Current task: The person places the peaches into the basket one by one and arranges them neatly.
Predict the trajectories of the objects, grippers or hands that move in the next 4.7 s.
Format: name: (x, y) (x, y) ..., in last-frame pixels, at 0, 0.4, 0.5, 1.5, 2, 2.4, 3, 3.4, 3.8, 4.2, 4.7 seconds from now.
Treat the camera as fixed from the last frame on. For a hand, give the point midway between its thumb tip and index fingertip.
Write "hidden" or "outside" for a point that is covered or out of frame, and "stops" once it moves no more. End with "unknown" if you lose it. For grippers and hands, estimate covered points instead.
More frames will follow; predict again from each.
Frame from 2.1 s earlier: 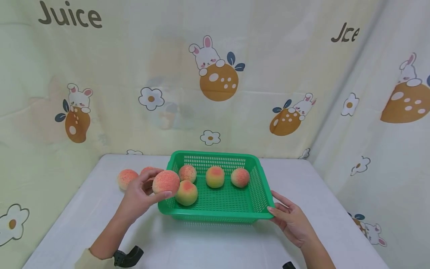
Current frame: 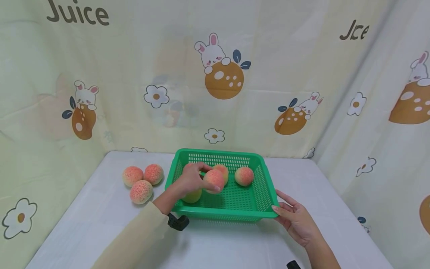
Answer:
pink and yellow peach: (214, 181) (218, 183) (218, 183) (220, 189) (219, 192) stops
left hand: (224, 178) (226, 180) (227, 180) (228, 187) (227, 189) (227, 189) (227, 187) (222, 183) (216, 180) (198, 173) (175, 174)

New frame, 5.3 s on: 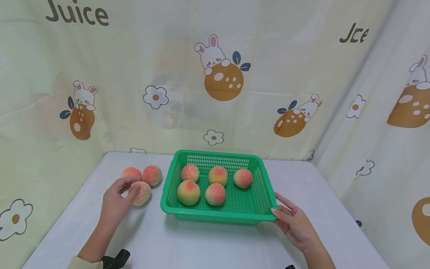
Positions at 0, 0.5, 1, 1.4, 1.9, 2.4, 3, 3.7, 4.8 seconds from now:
speckled pink peach: (140, 193) (140, 193) (139, 193) (139, 193) (140, 193) (141, 190) (147, 187) (152, 183) (174, 183)
left hand: (148, 181) (143, 183) (148, 187) (149, 188) (149, 188) (150, 184) (157, 182) (161, 178) (182, 176)

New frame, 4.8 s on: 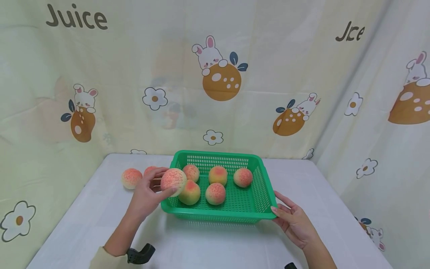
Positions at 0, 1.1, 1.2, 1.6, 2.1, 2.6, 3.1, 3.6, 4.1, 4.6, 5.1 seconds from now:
speckled pink peach: (173, 182) (205, 184) (209, 184) (219, 185) (230, 184) (239, 184) (242, 185) (248, 190) (249, 194) stops
left hand: (182, 176) (212, 178) (216, 178) (226, 180) (238, 178) (244, 179) (248, 180) (254, 184) (253, 190) (251, 187) (250, 185)

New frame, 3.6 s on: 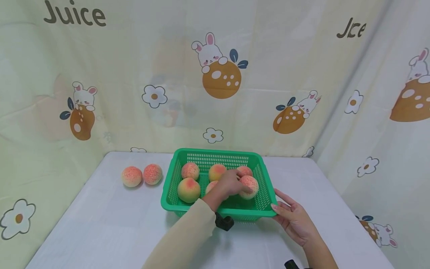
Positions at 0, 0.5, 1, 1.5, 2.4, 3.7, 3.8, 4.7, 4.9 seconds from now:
left hand: (254, 182) (253, 188) (251, 185) (250, 183) (233, 173) (145, 160) (142, 159) (140, 167) (141, 167)

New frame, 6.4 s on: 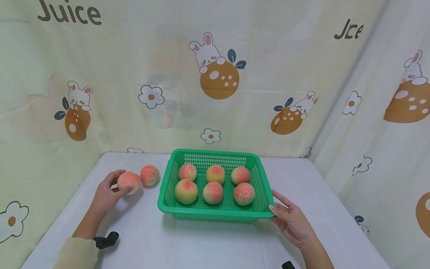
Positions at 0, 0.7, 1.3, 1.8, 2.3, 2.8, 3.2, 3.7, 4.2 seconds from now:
large pink peach: (128, 183) (137, 187) (148, 188) (162, 187) (178, 188) (191, 191) (196, 192) (199, 196) (200, 198)
left hand: (139, 175) (148, 181) (157, 181) (172, 179) (189, 181) (201, 184) (206, 185) (207, 190) (208, 193)

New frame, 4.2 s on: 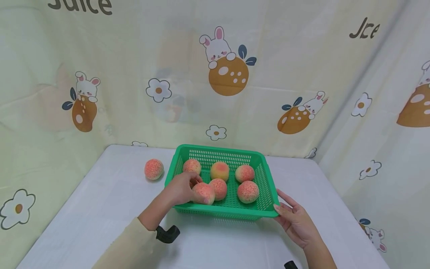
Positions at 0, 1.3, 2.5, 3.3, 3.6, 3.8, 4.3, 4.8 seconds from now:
left hand: (213, 190) (210, 188) (176, 168) (159, 163) (162, 163) (165, 164) (164, 165) (161, 167)

